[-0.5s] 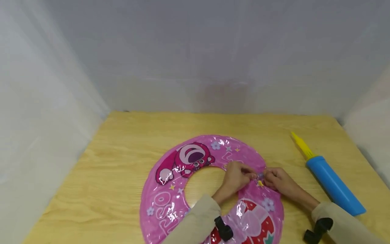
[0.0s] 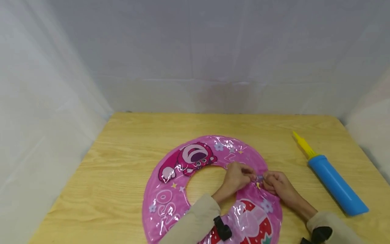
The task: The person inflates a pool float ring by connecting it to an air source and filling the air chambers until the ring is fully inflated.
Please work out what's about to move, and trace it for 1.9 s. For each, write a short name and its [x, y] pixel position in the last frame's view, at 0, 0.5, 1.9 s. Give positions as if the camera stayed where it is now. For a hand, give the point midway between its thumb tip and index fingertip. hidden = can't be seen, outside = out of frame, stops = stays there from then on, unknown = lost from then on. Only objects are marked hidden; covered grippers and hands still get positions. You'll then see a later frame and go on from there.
right hand: [259, 178] [252, 177] [254, 171]

